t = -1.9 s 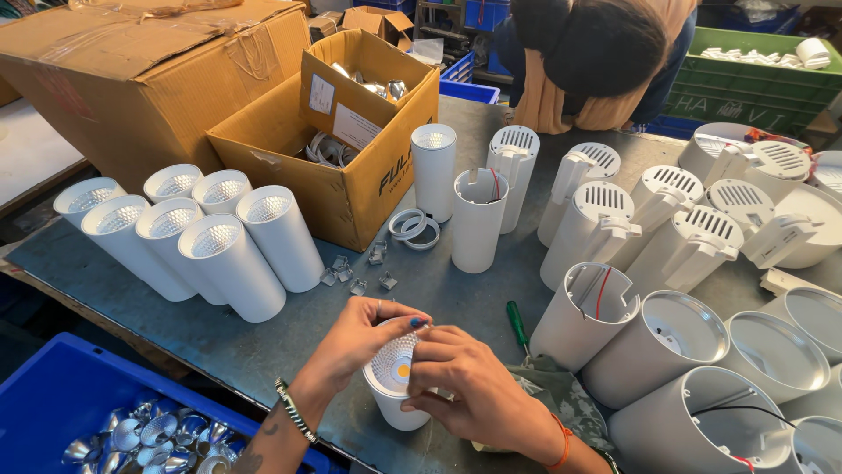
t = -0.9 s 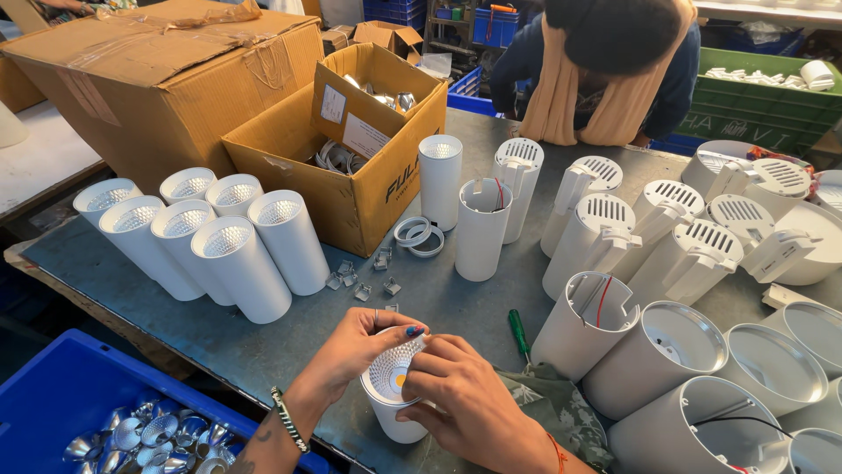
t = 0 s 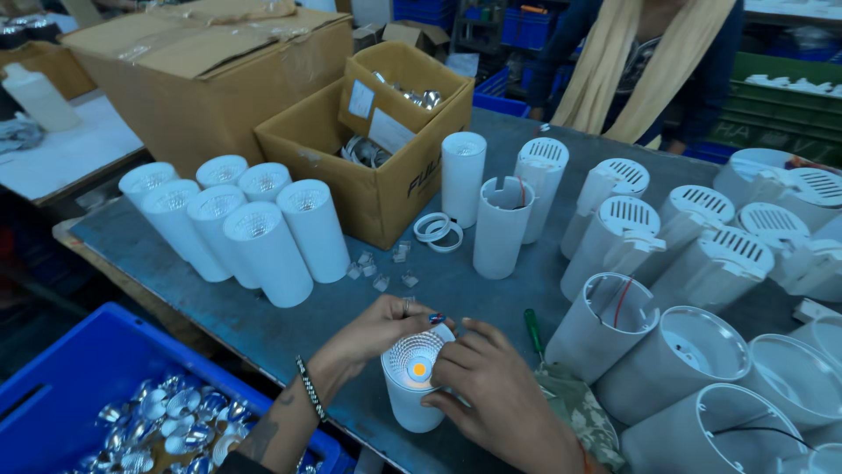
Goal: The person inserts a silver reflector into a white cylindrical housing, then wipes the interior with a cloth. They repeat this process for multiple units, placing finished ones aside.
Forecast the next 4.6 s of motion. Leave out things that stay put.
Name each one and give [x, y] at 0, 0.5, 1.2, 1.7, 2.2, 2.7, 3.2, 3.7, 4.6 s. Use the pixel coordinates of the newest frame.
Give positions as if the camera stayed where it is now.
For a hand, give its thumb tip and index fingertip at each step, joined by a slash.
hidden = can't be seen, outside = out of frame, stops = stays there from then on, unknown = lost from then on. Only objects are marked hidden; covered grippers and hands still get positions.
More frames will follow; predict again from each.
white cylindrical housing with reflector: [416, 382] [413, 379] [418, 378] [419, 380] [415, 387] [429, 366] [430, 368] [419, 362] [419, 358]
left hand: [435, 320]/[449, 327] [431, 314]/[438, 317] [444, 319]/[450, 317] [416, 319]/[421, 316] [446, 321]/[449, 325] [414, 304]/[422, 299] [451, 313]/[460, 314] [414, 308]/[418, 304] [412, 305]/[420, 299]
right hand: [423, 408]/[436, 388] [438, 395]/[433, 383] [430, 400]/[435, 388] [452, 395]/[446, 372] [426, 412]/[442, 399] [467, 376]/[461, 354] [451, 394]/[449, 379] [451, 378]/[449, 355] [450, 367]/[450, 342]

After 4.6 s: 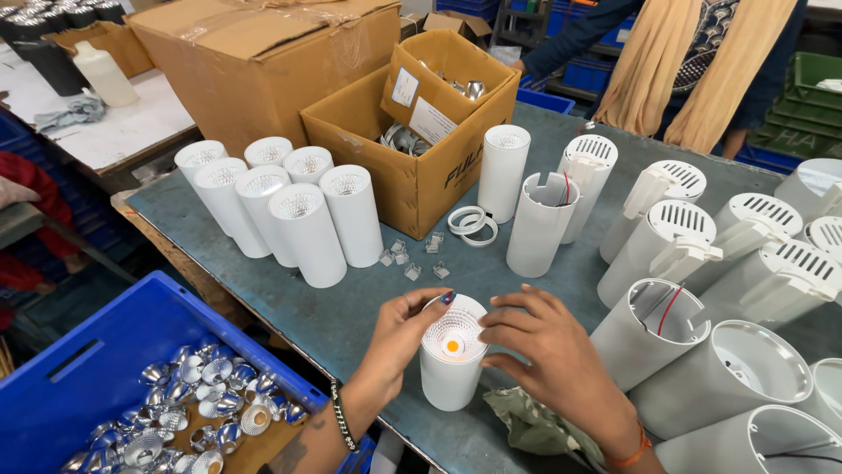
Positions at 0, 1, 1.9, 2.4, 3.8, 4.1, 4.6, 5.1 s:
white cylindrical housing with reflector: [451, 355] [452, 358] [376, 307] stops
white cylindrical housing with reflector: [233, 209] [233, 209] [233, 209] [233, 209] [233, 209] [222, 206] [200, 186] [205, 163]
left hand: [445, 302]/[453, 296] [440, 294]/[458, 276] [404, 341]/[356, 301] [287, 293]/[280, 273] [227, 244]/[224, 225] [260, 252]/[228, 218] [237, 225]/[189, 199] [236, 217]/[202, 192]
right hand: [483, 367]/[484, 342] [489, 366]/[486, 339] [473, 357]/[471, 337] [437, 351]/[433, 340] [447, 349]/[446, 346] [443, 349]/[440, 343] [450, 347]/[450, 343] [458, 335]/[457, 338]

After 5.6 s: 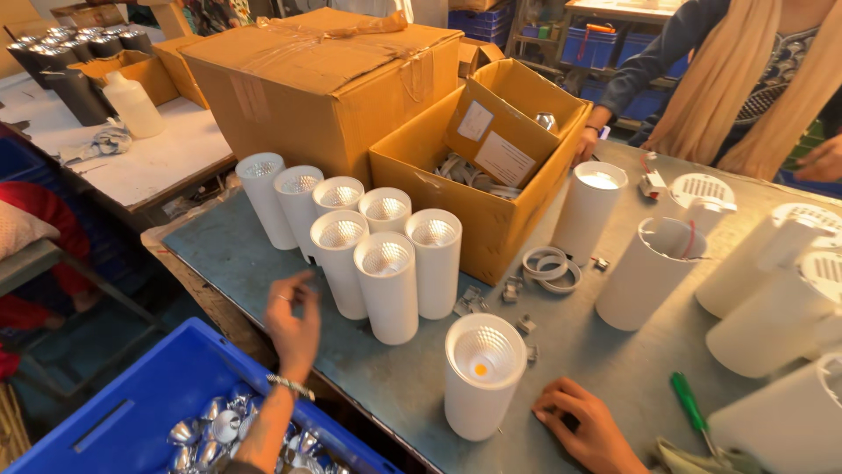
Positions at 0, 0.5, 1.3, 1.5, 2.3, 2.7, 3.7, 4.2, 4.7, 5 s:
white cylindrical housing with reflector: [482, 377] [485, 380] [250, 255] [251, 232] [256, 241] [287, 254] stops
white cylindrical housing with bare LED: [649, 274] [649, 274] [649, 274] [649, 274] [649, 274] [649, 274] [663, 302] [530, 393] outside outside
left hand: [311, 296]/[312, 280] [516, 435]/[448, 355] [286, 276]/[215, 262] [287, 253]/[217, 250] [288, 281]/[235, 264] [314, 272]/[293, 243] [728, 347]/[719, 336] [485, 415]/[498, 404] outside/[569, 469] outside
right hand: [540, 417]/[538, 412] [544, 426]/[543, 421] [545, 422]/[541, 416] [543, 426]/[538, 417] [549, 434]/[547, 429] [559, 442]/[556, 436] [562, 439]/[560, 420] [592, 469]/[578, 383] outside outside

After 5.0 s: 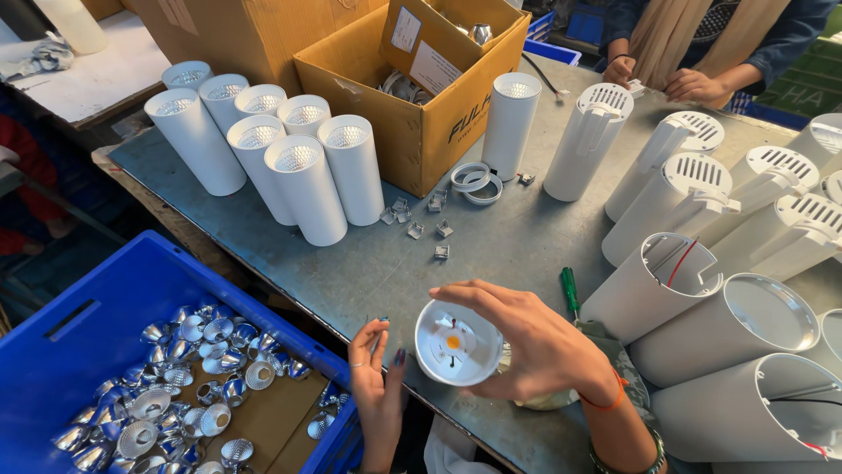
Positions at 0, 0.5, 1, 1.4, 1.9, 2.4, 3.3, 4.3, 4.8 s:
white cylindrical housing with bare LED: [459, 342] [487, 349] [504, 334] [488, 319] [452, 341] [455, 326] [447, 331] [440, 337] [440, 337]
green camouflage cloth: [608, 369] [608, 369] [608, 369] [608, 369] [608, 369] [608, 369] [608, 369] [525, 387] [520, 398]
left hand: [406, 354]/[380, 323] [457, 416]/[420, 307] [445, 384]/[459, 372] [444, 386]/[456, 392] [451, 421]/[437, 415] [479, 387]/[423, 309] [473, 380]/[426, 317] [493, 444]/[467, 401] [478, 387]/[481, 379]
right hand: [468, 397]/[435, 288] [518, 406]/[490, 300] [540, 396]/[532, 288] [513, 369]/[506, 273] [473, 385]/[456, 313] [469, 376]/[438, 261] [556, 299]/[544, 255] [545, 388]/[535, 370] [554, 419]/[570, 427]

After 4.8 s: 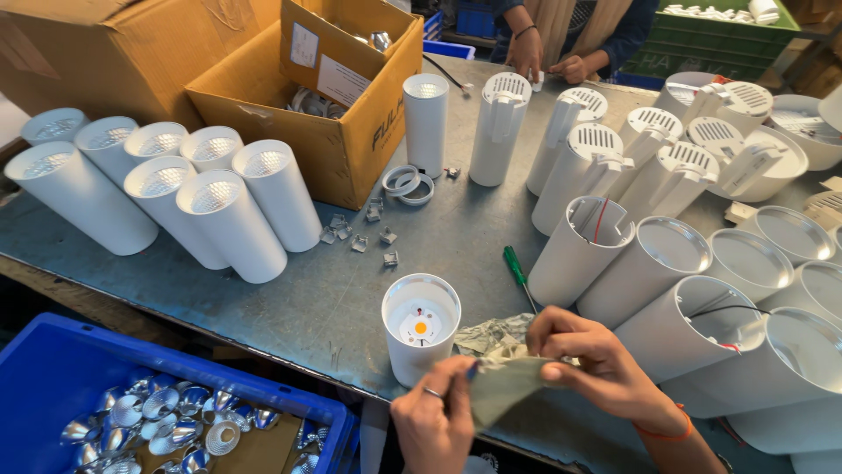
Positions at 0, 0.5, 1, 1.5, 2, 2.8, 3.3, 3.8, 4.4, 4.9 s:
white cylindrical housing with bare LED: [420, 329] [420, 329] [446, 346] [460, 385] [465, 386] [465, 392] [468, 379] [452, 380] [453, 359] [447, 359]
green camouflage cloth: [507, 369] [565, 362] [538, 353] [517, 339] [511, 346] [490, 349] [488, 349] [490, 347] [482, 361] [486, 348]
left hand: [468, 368]/[469, 361] [450, 362]/[390, 332] [473, 380]/[415, 310] [496, 413]/[459, 351] [500, 413]/[466, 361] [494, 413]/[461, 360] [500, 413]/[467, 340] [447, 400]/[444, 334] [470, 380]/[431, 329] [468, 376]/[417, 340]
right hand: [542, 375]/[555, 380] [618, 279]/[598, 305] [564, 339]/[551, 318] [520, 436]/[491, 403] [493, 456]/[489, 396] [504, 447]/[487, 414] [520, 413]/[488, 387] [506, 409]/[484, 408] [489, 384]/[480, 377] [484, 396]/[473, 367]

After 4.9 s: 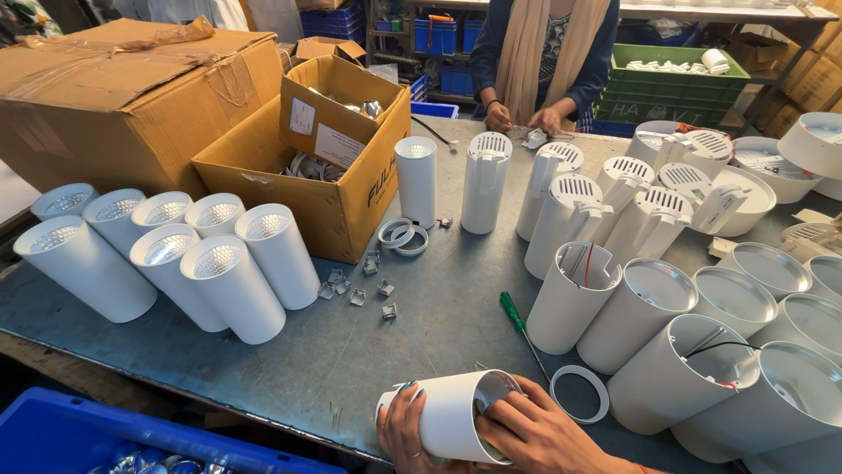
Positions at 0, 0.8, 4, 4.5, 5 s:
white cylindrical housing with bare LED: [451, 416] [426, 371] hidden hidden [490, 390]
green camouflage cloth: [491, 402] [515, 374] [477, 346] stops
left hand: [474, 434]/[420, 397] [457, 404]/[397, 364] outside outside outside
right hand: [492, 455]/[478, 424] [539, 352]/[529, 320] unknown

